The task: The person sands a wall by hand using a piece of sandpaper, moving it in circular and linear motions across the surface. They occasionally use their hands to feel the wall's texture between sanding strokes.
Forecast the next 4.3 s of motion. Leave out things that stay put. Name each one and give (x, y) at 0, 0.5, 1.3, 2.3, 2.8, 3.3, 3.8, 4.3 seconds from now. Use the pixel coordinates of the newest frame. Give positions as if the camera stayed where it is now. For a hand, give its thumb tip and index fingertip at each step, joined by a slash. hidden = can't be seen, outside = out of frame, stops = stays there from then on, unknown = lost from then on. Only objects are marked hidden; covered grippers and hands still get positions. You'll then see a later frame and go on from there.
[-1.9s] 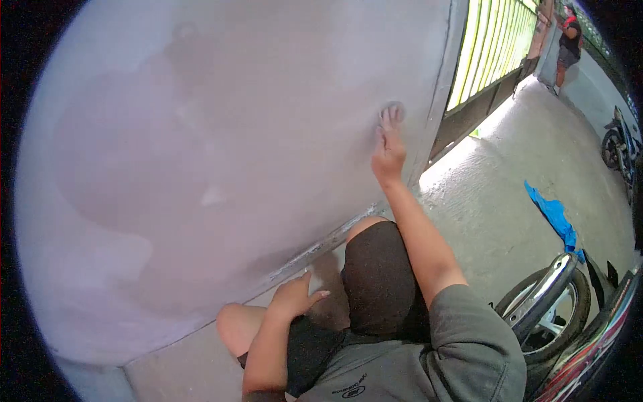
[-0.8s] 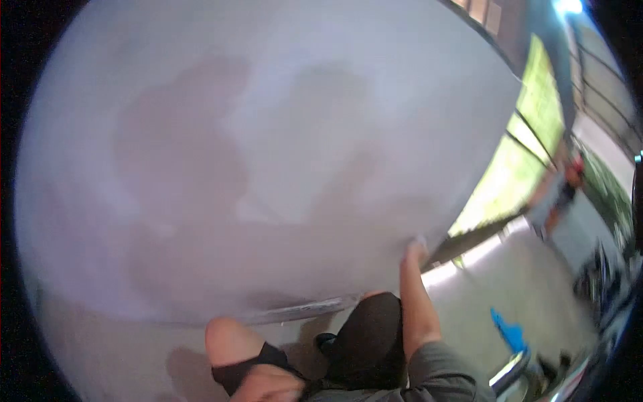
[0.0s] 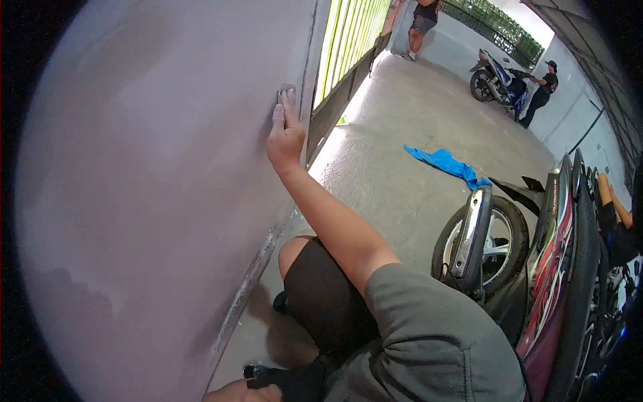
gray piece of sandpaper: (287, 94) (283, 80) (289, 108) (281, 126) (286, 122) (270, 103) (294, 155) (277, 104)
left hand: (328, 398)/outside outside (276, 347)/(262, 342) (277, 357)/(256, 336) (274, 355)/(252, 332) (273, 346)/(254, 322) (266, 343)/(249, 327) (270, 336)/(250, 321)
right hand: (280, 107)/(284, 92) (279, 94)/(279, 78) (279, 116)/(280, 99) (268, 128)/(271, 112) (283, 121)/(283, 110) (265, 124)/(263, 111) (294, 144)/(290, 142) (266, 127)/(266, 108)

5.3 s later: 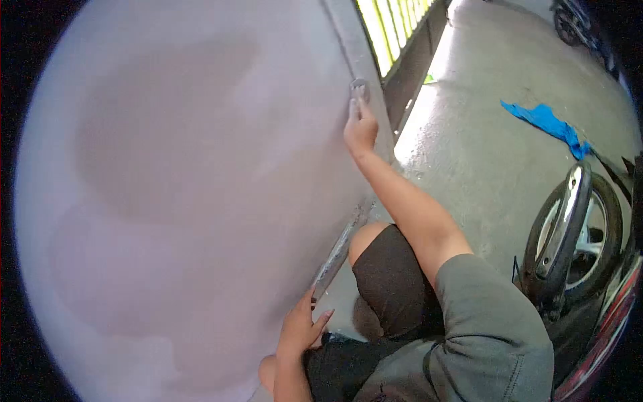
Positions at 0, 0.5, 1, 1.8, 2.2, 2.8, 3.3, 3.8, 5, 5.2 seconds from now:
gray piece of sandpaper: (360, 90) (361, 98) (319, 112) (302, 104) (345, 63) (335, 47) (337, 59) (320, 20) (343, 60) (367, 124)
left hand: (332, 312)/(311, 290) (332, 316)/(312, 293) (315, 331)/(298, 311) (313, 349)/(295, 327) (321, 341)/(301, 315) (329, 316)/(311, 296) (332, 322)/(313, 303) (332, 317)/(314, 295) (331, 315)/(317, 299) (330, 317)/(314, 306)
right hand: (354, 99)/(357, 86) (357, 101)/(359, 93) (318, 126)/(320, 116) (298, 120)/(299, 99) (339, 76)/(341, 57) (330, 58)/(331, 39) (329, 66)/(331, 50) (312, 31)/(307, 13) (345, 72)/(338, 59) (369, 133)/(366, 122)

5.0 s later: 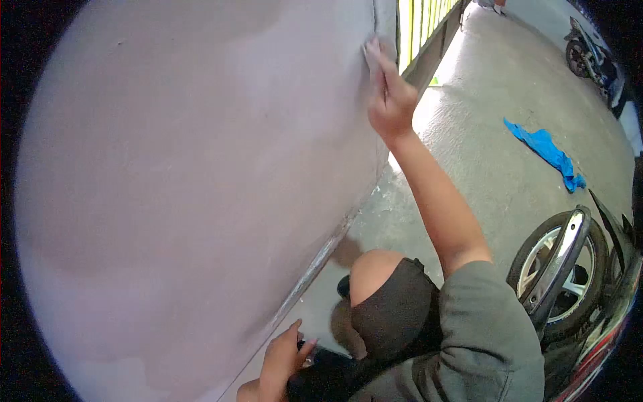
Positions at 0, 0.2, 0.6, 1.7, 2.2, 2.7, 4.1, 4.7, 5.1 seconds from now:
gray piece of sandpaper: (376, 50) (377, 131) (372, 80) (371, 123) (217, 48) (212, 98) (363, 97) (358, 105) (330, 100)
left hand: (315, 344)/(299, 324) (312, 342)/(293, 327) (310, 347)/(290, 336) (314, 344)/(287, 321) (306, 363)/(283, 341) (300, 354)/(278, 330) (301, 363)/(276, 336) (305, 362)/(281, 336) (306, 361)/(282, 335)
right hand: (374, 67)/(371, 47) (377, 142)/(375, 128) (371, 98)/(369, 79) (375, 117)/(370, 104) (211, 111)/(190, 58) (215, 156)/(185, 129) (356, 103)/(361, 83) (348, 115)/(353, 91) (322, 125)/(321, 96)

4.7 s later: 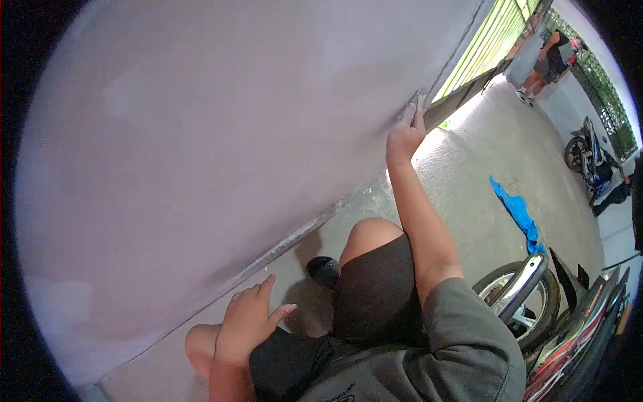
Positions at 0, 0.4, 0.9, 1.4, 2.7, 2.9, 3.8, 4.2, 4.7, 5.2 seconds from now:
gray piece of sandpaper: (417, 102) (413, 86) (415, 104) (411, 114) (412, 88) (411, 125) (410, 107) (414, 105) (414, 107) (413, 98)
left hand: (293, 308)/(270, 277) (294, 308)/(272, 277) (299, 310)/(276, 277) (295, 309)/(276, 278) (298, 312)/(277, 280) (296, 310)/(275, 279) (309, 318)/(300, 286) unknown
right hand: (409, 104)/(417, 91) (402, 98)/(407, 81) (411, 111)/(414, 102) (402, 113)/(410, 102) (405, 105)/(411, 89) (406, 116)/(410, 106) (405, 116)/(408, 107) (411, 111)/(415, 100) (410, 110)/(412, 102) (401, 110)/(413, 94)

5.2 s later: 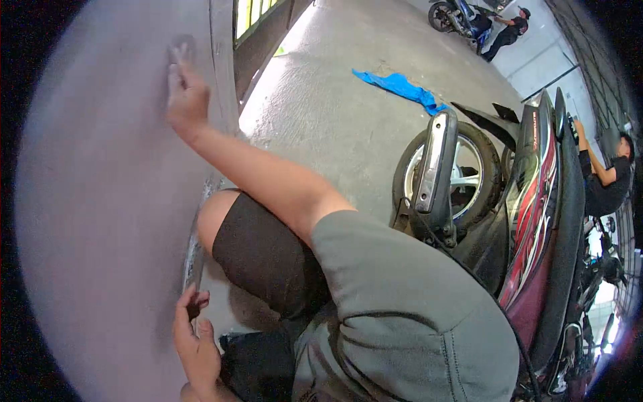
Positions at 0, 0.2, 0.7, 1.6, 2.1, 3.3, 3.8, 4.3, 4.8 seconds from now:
gray piece of sandpaper: (182, 50) (190, 52) (196, 75) (197, 68) (190, 57) hidden (204, 90) (203, 96) (219, 54)
left hand: (199, 318)/(192, 287) (217, 322)/(205, 291) (225, 323)/(196, 290) (257, 325)/(226, 297) (251, 323)/(221, 293) (251, 322)/(214, 293) (250, 323)/(213, 297) (251, 321)/(214, 297) (247, 325)/(207, 299)
right hand: (176, 71)/(181, 47) (175, 71)/(184, 47) (185, 78)/(189, 69) (182, 82)/(188, 63) (186, 75)/(190, 59) (186, 82)/(190, 84) (200, 77)/(195, 77) (194, 88)/(194, 82) (215, 55)/(218, 50)

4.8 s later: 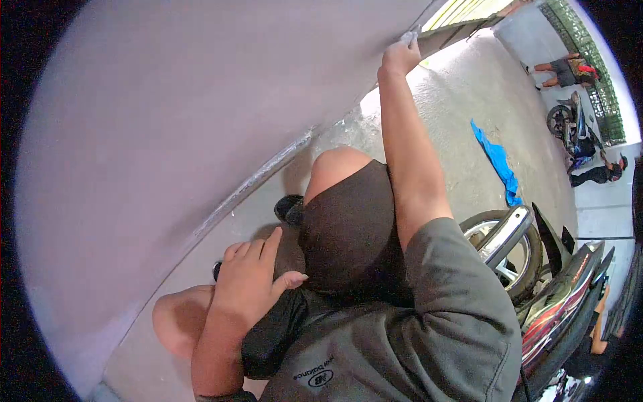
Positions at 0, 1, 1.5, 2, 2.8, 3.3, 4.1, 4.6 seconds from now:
gray piece of sandpaper: (409, 37) (410, 38) (411, 37) (410, 39) (393, 59) (390, 64) hidden outside
left hand: (300, 278)/(274, 230) (312, 263)/(289, 219) (320, 267)/(299, 225) (330, 275)/(313, 233) (330, 274)/(313, 234) (320, 268)/(293, 231) (305, 271)/(276, 250) unknown
right hand: (408, 36)/(408, 33) (406, 35)/(410, 33) (403, 36)/(411, 30) (403, 40)/(410, 33) (391, 56)/(392, 52) (384, 61)/(382, 64) unknown

